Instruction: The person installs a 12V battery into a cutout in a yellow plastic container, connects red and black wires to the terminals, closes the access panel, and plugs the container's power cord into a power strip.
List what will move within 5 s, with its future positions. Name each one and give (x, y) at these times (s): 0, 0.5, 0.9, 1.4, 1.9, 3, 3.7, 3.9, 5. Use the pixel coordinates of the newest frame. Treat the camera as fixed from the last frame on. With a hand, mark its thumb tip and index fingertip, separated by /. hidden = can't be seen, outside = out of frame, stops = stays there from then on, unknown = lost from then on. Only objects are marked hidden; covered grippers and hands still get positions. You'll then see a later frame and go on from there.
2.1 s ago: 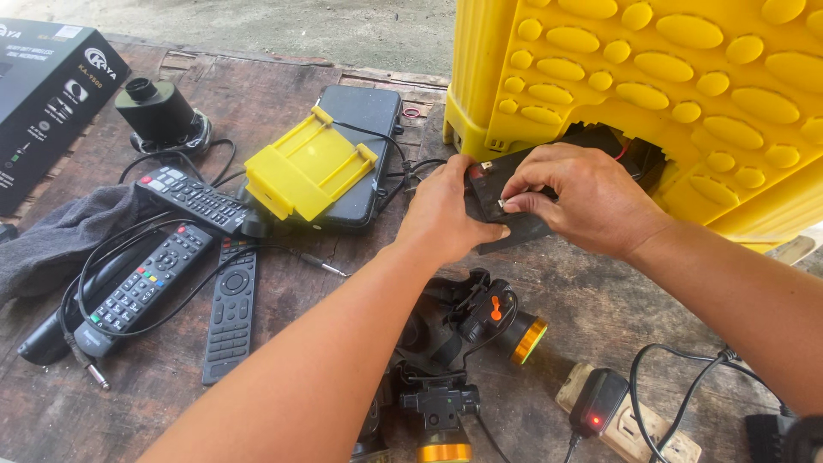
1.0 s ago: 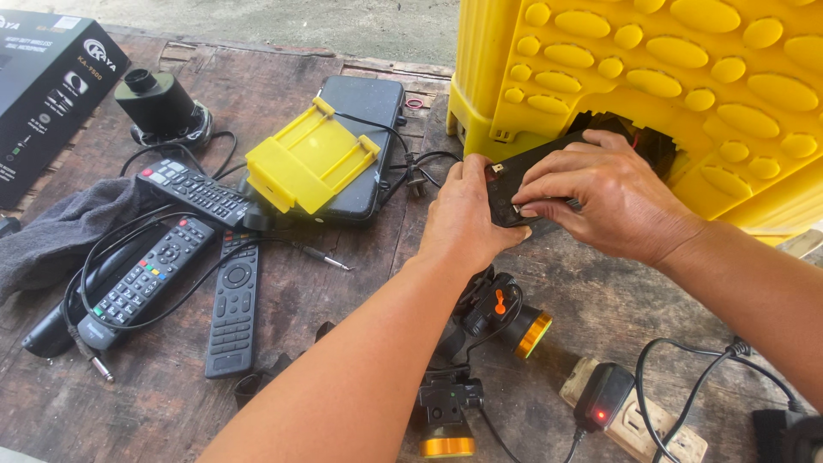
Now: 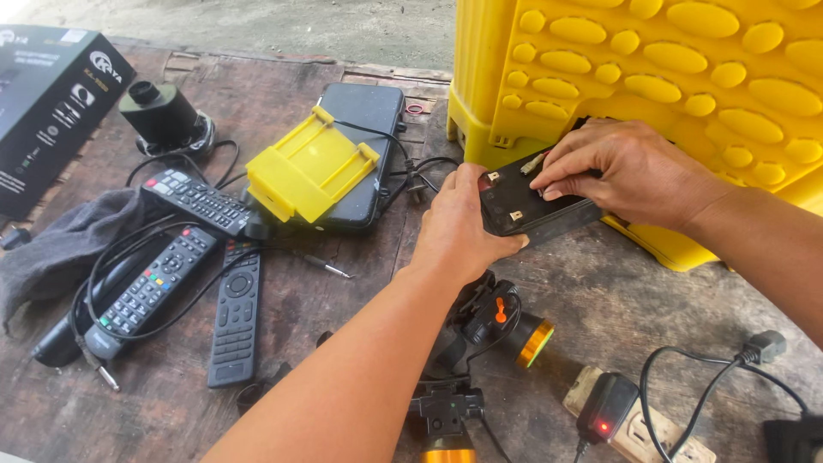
black 12V battery with plain sides: (538, 197) (547, 204) (585, 225) (585, 225) (585, 225) (585, 225) (585, 225) (585, 225) (554, 208)
black wire with spade connector: (544, 193) (567, 198) (568, 176) (598, 163) (608, 168) (587, 180) (619, 152) (630, 150) (568, 197)
left hand: (523, 245)/(486, 176) (535, 252)/(483, 156) (549, 183)/(534, 177) (575, 158)/(570, 157) (589, 171)/(579, 170) (581, 181)/(551, 191) (596, 171)/(586, 143) (621, 164)/(609, 140) (531, 237)/(486, 150)
right hand: (555, 197)/(539, 183) (572, 197)/(564, 176) (581, 172)/(572, 165) (607, 167)/(598, 152) (611, 180)/(601, 168) (588, 187)/(585, 164) (617, 159)/(605, 154) (618, 169)/(607, 159) (567, 198)/(572, 181)

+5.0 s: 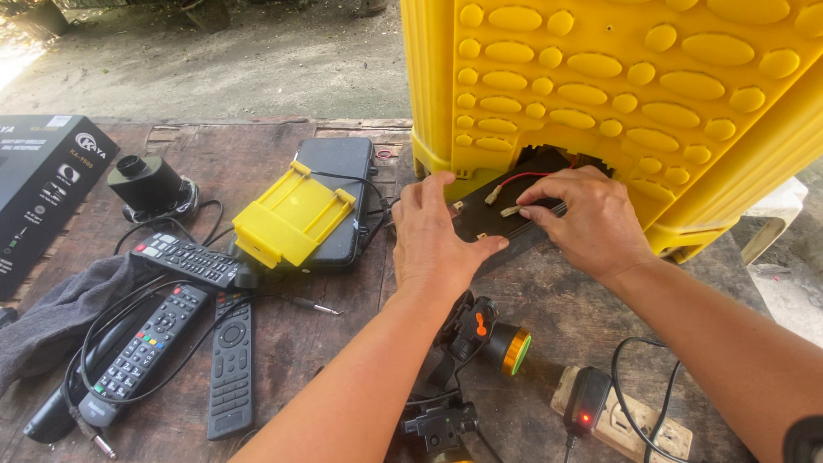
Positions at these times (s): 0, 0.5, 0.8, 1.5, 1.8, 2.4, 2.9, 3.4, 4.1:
black 12V battery with plain sides: (509, 221) (499, 217) (497, 215) (461, 231) (427, 247) (408, 262) (413, 259) (297, 260) outside
black wire with spade connector: (517, 210) (505, 218) hidden hidden hidden (547, 223) (547, 223) hidden hidden
left hand: (498, 250)/(448, 180) (503, 264)/(459, 199) (501, 260)/(463, 201) (446, 283)/(403, 230) (422, 294)/(376, 248) (417, 320)/(348, 237) (410, 299)/(370, 250) (306, 308)/(233, 235) outside
right hand: (522, 212)/(524, 197) (499, 213)/(489, 199) (497, 227)/(496, 198) (535, 203)/(530, 177) (487, 242)/(449, 190) (463, 282)/(403, 213) (462, 278)/(418, 213) (376, 270)/(313, 193) outside

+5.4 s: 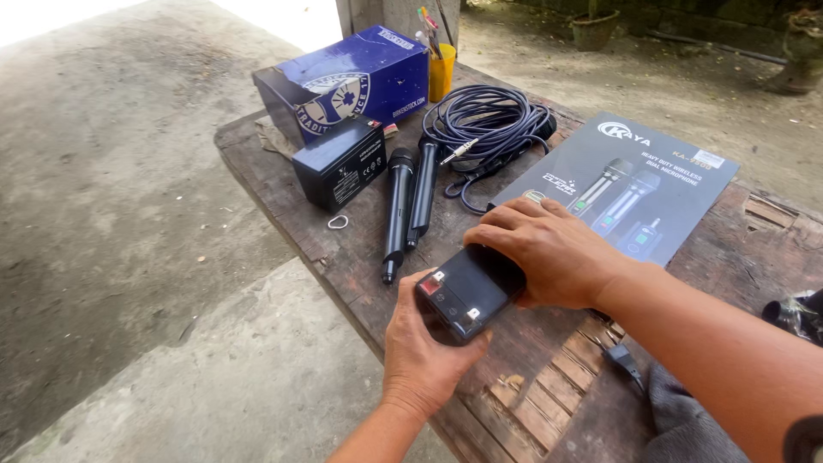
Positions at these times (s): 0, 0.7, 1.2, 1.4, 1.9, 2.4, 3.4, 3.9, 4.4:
black 12V battery with plain sides: (473, 289) (440, 261) (441, 244) stops
black 12V battery with white lettering: (341, 165) (341, 165) (341, 165) (341, 165) (352, 159) (352, 160) (406, 165) (688, 301) outside
left hand: (491, 336)/(440, 277) (458, 306)/(414, 255) (388, 238)/(354, 200) (357, 209)/(307, 158) (361, 191)/(313, 146) (355, 186)/(310, 151) (382, 213)/(356, 145) (599, 321)/(650, 224) outside
right hand: (519, 305)/(459, 239) (490, 279)/(437, 227) (431, 262)/(411, 210) (384, 205)/(377, 175) (333, 178)/(328, 152) (341, 192)/(340, 167) (432, 200)/(458, 65) (685, 383)/(770, 286) outside

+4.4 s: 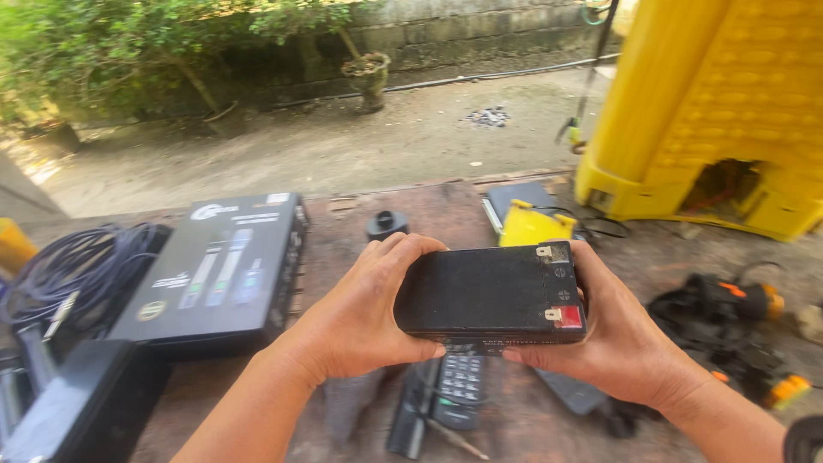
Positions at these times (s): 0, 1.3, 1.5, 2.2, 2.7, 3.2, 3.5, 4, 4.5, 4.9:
black 12V battery with white lettering: (489, 296) (782, 211) (766, 199) (716, 196) (712, 207) (721, 193) (712, 195) (697, 170) (668, 169) (657, 172)
red wire with spade connector: hidden (648, 163) (648, 163) (648, 163) (648, 163) (644, 177) (638, 179) (651, 142) (652, 132) (657, 133)
black wire with spade connector: hidden (664, 163) (664, 163) hidden hidden hidden (608, 201) (627, 160) (628, 154) (646, 162)
left hand: (436, 355)/(442, 256) (684, 193)/(677, 208) (706, 163)/(705, 203) (713, 173)/(704, 206) (675, 190)/(650, 217) (611, 216)/(605, 194) (605, 216)/(604, 214) (611, 167)/(623, 170) (620, 154)/(627, 154) (639, 163)/(639, 167)
right hand: (508, 355)/(527, 266) (784, 225)/outside (759, 212)/outside (718, 204)/(781, 188) (720, 217)/(777, 183) (723, 214)/(757, 172) (718, 216)/(745, 177) (699, 190)/(727, 150) (656, 195)/(695, 162) (632, 192)/(678, 167)

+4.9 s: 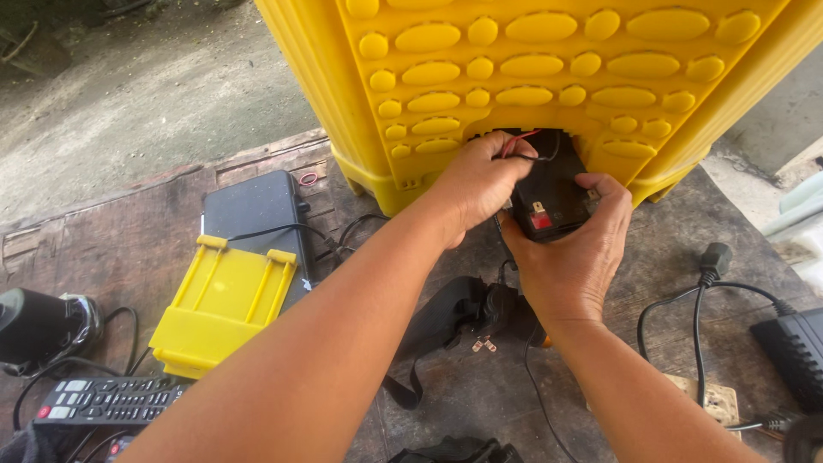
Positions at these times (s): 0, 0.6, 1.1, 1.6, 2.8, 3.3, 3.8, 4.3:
black 12V battery with white lettering: (547, 186) (516, 198) (525, 198) (509, 217) (509, 217) (509, 217) (507, 211) (506, 203)
red wire with spade connector: (525, 135) (488, 155) (506, 162) (489, 162) (517, 162) (527, 167) (528, 166) (520, 165)
black wire with spade connector: (543, 157) (513, 176) (538, 172) (528, 185) hidden hidden hidden hidden
left hand: (527, 160)/(535, 161) (471, 175)/(489, 177) (476, 202)/(486, 197) (467, 196)/(466, 192) (508, 189)/(501, 188) (484, 209)/(477, 199) (519, 266)/(464, 224) (540, 269)/(466, 241)
right hand: (505, 218)/(584, 181) (485, 265)/(582, 191) (489, 265)/(523, 252) (531, 204)/(526, 171) (519, 177)/(512, 204) (507, 191)/(500, 200) (505, 192)/(502, 196) (499, 193)/(503, 192)

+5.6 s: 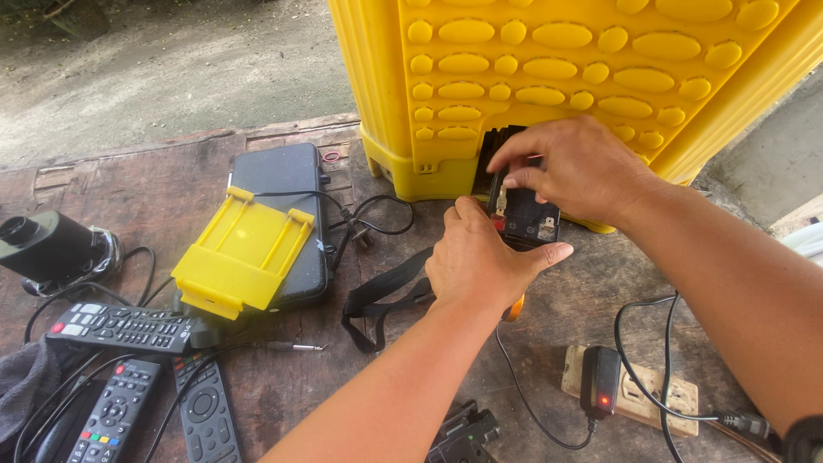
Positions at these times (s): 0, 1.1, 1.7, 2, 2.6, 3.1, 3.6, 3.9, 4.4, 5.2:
black 12V battery with white lettering: (527, 203) (526, 209) (535, 189) stops
red wire with spade connector: (507, 180) (498, 210) (536, 164) stops
black wire with spade connector: hidden hidden (576, 184) (575, 191) (586, 192) (578, 189) (569, 193) (563, 194) (560, 199) (552, 218)
right hand: (511, 183)/(500, 170) (505, 214)/(487, 207) (611, 214)/(602, 209) (552, 247)/(555, 214) (564, 234)/(558, 220) (567, 202)/(567, 208) (557, 201)/(561, 203) (552, 203)/(562, 202) (558, 198)/(567, 200) (553, 226)/(540, 216)

